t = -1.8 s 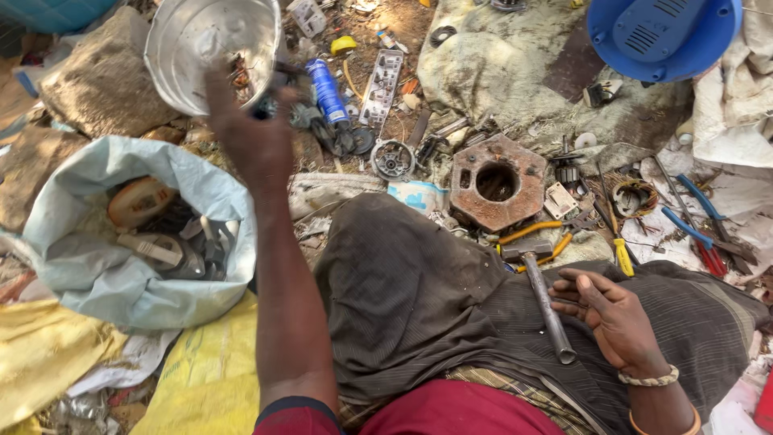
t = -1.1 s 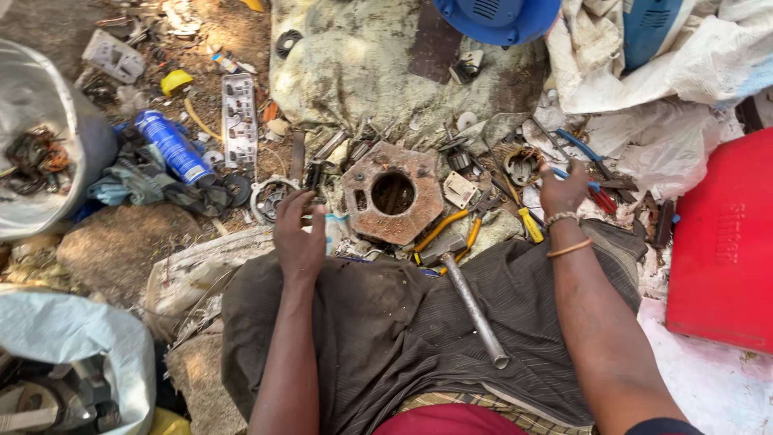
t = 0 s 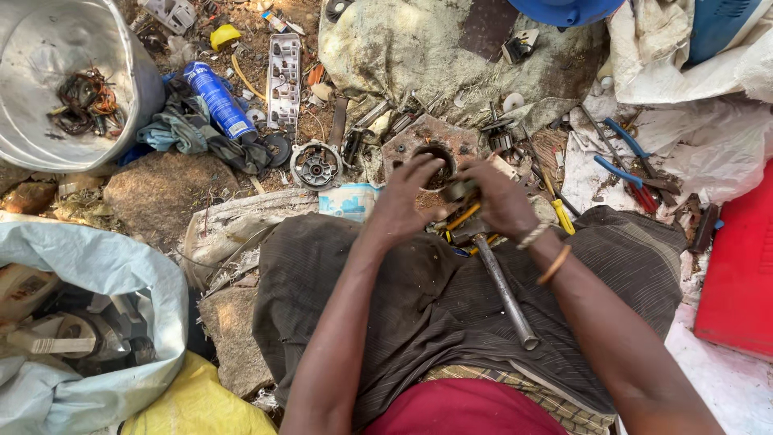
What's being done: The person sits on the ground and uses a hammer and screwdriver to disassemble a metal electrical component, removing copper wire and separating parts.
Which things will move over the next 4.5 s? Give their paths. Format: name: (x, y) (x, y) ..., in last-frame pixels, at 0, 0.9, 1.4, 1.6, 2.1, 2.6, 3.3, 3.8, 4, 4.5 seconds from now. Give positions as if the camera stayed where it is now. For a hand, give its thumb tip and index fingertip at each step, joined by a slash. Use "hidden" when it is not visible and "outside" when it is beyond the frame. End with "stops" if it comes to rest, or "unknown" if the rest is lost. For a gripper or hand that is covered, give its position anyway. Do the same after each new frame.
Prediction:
metal-handled hammer: (496, 275) (498, 268) (530, 240) (497, 235) (504, 236) (488, 238) (532, 229) (531, 232) (482, 223) (475, 246)
steel motor stator core: (460, 193) (450, 196) (451, 197) (450, 194) (449, 194) (445, 195) stops
left hand: (438, 216)/(435, 167) (451, 225)/(450, 163) (452, 228)/(449, 170) (451, 225)/(449, 170) (450, 226)/(441, 171) stops
right hand: (463, 204)/(456, 174) (485, 240)/(478, 245) (510, 254)/(553, 218) (483, 248)/(508, 212) (492, 245)/(518, 211) (476, 249)/(501, 214) (512, 258)/(542, 225) (511, 258)/(548, 224) (480, 228)/(505, 195) (469, 258)/(489, 225)

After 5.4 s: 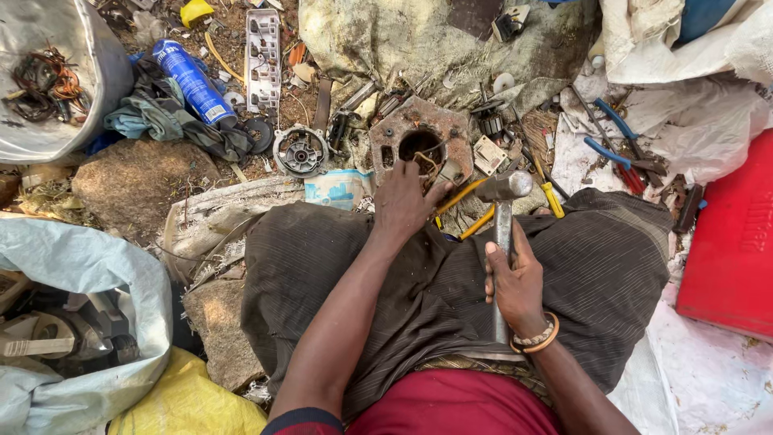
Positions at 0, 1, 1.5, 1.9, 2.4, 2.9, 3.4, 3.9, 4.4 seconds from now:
metal-handled hammer: (502, 232) (485, 222) (477, 226) (535, 212) (518, 201) (514, 205) (489, 215) (506, 223) (475, 258)
steel motor stator core: (424, 180) (442, 185) (437, 179) (435, 175) (441, 173) (439, 174) (440, 174) stops
left hand: (447, 182)/(415, 169) (438, 213)/(453, 160) (436, 206)/(444, 154) (448, 205)/(432, 147) (449, 204)/(442, 145) (447, 206)/(442, 145) (442, 203)/(434, 144) (445, 208)/(434, 147) (440, 199)/(434, 136)
right hand: (489, 247)/(509, 218) (471, 234)/(504, 195) (474, 232)/(501, 198) (510, 241)/(551, 202) (500, 228)/(535, 189) (493, 226)/(525, 193) (471, 224)/(495, 195) (502, 220)/(505, 206) (433, 211)/(435, 143)

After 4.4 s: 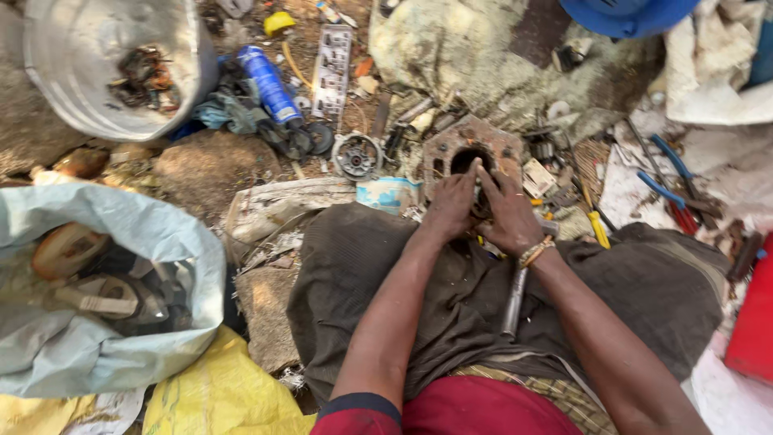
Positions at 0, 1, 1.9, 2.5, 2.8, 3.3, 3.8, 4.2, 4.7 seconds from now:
steel motor stator core: (479, 197) (605, 200) hidden hidden hidden hidden hidden hidden hidden
copper wire coil with yellowish tape: hidden (442, 147) (475, 139) (533, 211) (547, 233) (563, 251) (561, 251) (536, 253) (530, 235)
left hand: (479, 216)/(481, 154) (453, 162)/(447, 163) (463, 139)/(456, 134) (490, 186)/(490, 204) (531, 232)/(548, 194) (532, 266)/(530, 234) (550, 275)/(539, 244) (522, 249)/(526, 233) (513, 235)/(514, 217)
right hand: (472, 227)/(482, 161) (616, 181)/(626, 185) (498, 181)/(511, 155) (551, 207)/(552, 193) (568, 218)/(562, 198) (581, 241)/(572, 220) (560, 239)/(555, 217) (583, 217)/(577, 201) (524, 262)/(530, 249)

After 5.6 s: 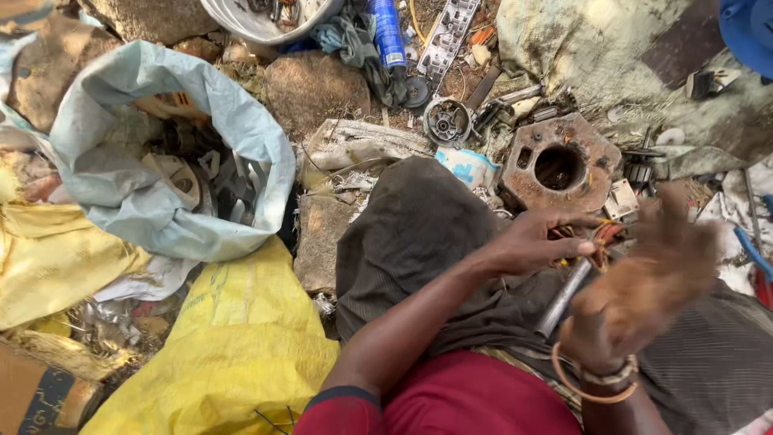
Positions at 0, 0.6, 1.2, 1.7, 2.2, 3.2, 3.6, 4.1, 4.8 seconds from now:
copper wire coil with yellowish tape: (599, 239) (611, 283) (612, 251) (610, 278) (587, 294) (581, 285) (602, 268) (620, 269) (598, 270)
left hand: (591, 249)/(601, 221) (587, 243)/(582, 235) (604, 297)/(632, 271) (572, 272)/(582, 253) (566, 294)/(579, 283) (596, 268)/(568, 258) (599, 279)/(596, 267) (590, 286)/(571, 288) (573, 263)/(588, 251)
right hand: (587, 279)/(683, 212) (620, 287)/(614, 265) (631, 284)/(624, 253) (612, 272)/(626, 264) (583, 291)/(590, 270) (580, 290)/(589, 276) (593, 273)/(617, 265) (611, 264)/(636, 263) (604, 268)/(605, 252)

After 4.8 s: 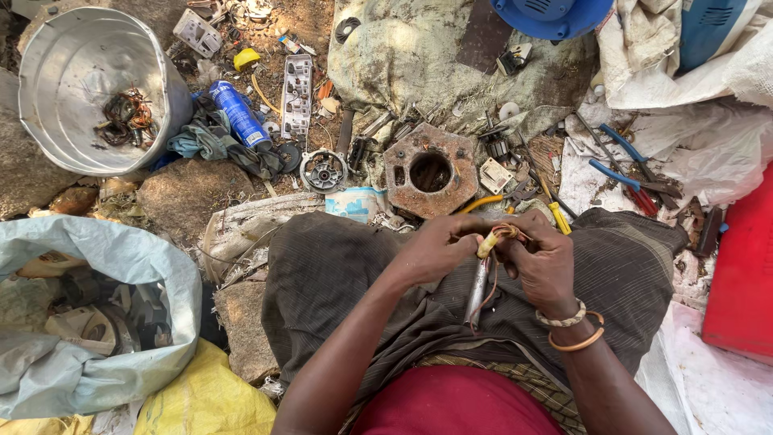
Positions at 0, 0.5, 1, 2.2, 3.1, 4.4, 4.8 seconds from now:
copper wire coil with yellowish tape: (500, 238) (486, 254) (496, 245) (513, 248) (513, 261) (509, 244) (524, 249)
left hand: (477, 242)/(488, 225) (477, 255)/(481, 245) (468, 240)/(462, 247) (490, 256)/(500, 243) (487, 255)/(497, 254) (503, 265)/(492, 269) (468, 255)/(466, 254)
right hand: (504, 234)/(498, 221) (493, 263)/(487, 242) (491, 256)/(498, 232) (510, 243)/(517, 234) (522, 265)/(514, 246) (514, 249)/(512, 227) (515, 256)/(520, 241)

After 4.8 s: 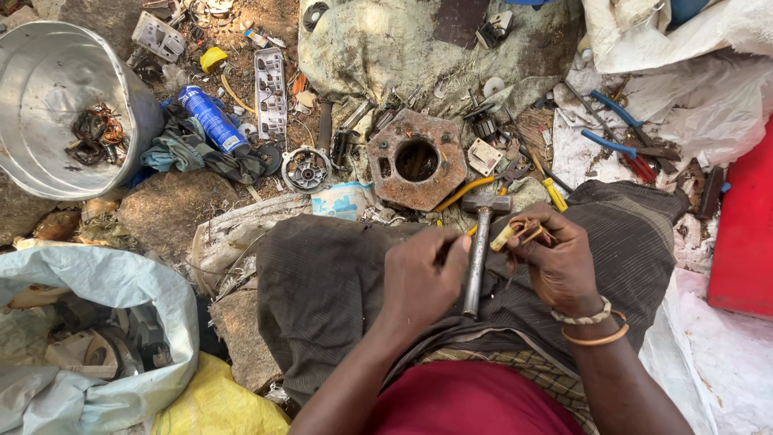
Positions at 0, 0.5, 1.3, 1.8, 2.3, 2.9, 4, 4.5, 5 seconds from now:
copper wire coil with yellowish tape: (519, 233) (484, 255) (477, 251) (485, 242) (489, 256) (497, 222) (468, 233) (490, 218) (460, 230)
left hand: (462, 246)/(461, 245) (469, 257)/(476, 256) (468, 247)/(471, 247) (469, 248)/(474, 247) (483, 231)/(485, 221) (497, 250)/(482, 258) (460, 231)/(462, 234) (470, 242)/(471, 232) (463, 235)/(458, 210)
right hand: (511, 241)/(515, 225) (476, 263)/(478, 251) (476, 257)/(471, 239) (479, 249)/(483, 232) (506, 244)/(491, 240) (506, 227)/(500, 211) (484, 242)/(489, 233) (491, 220)/(502, 213) (474, 236)/(470, 214)

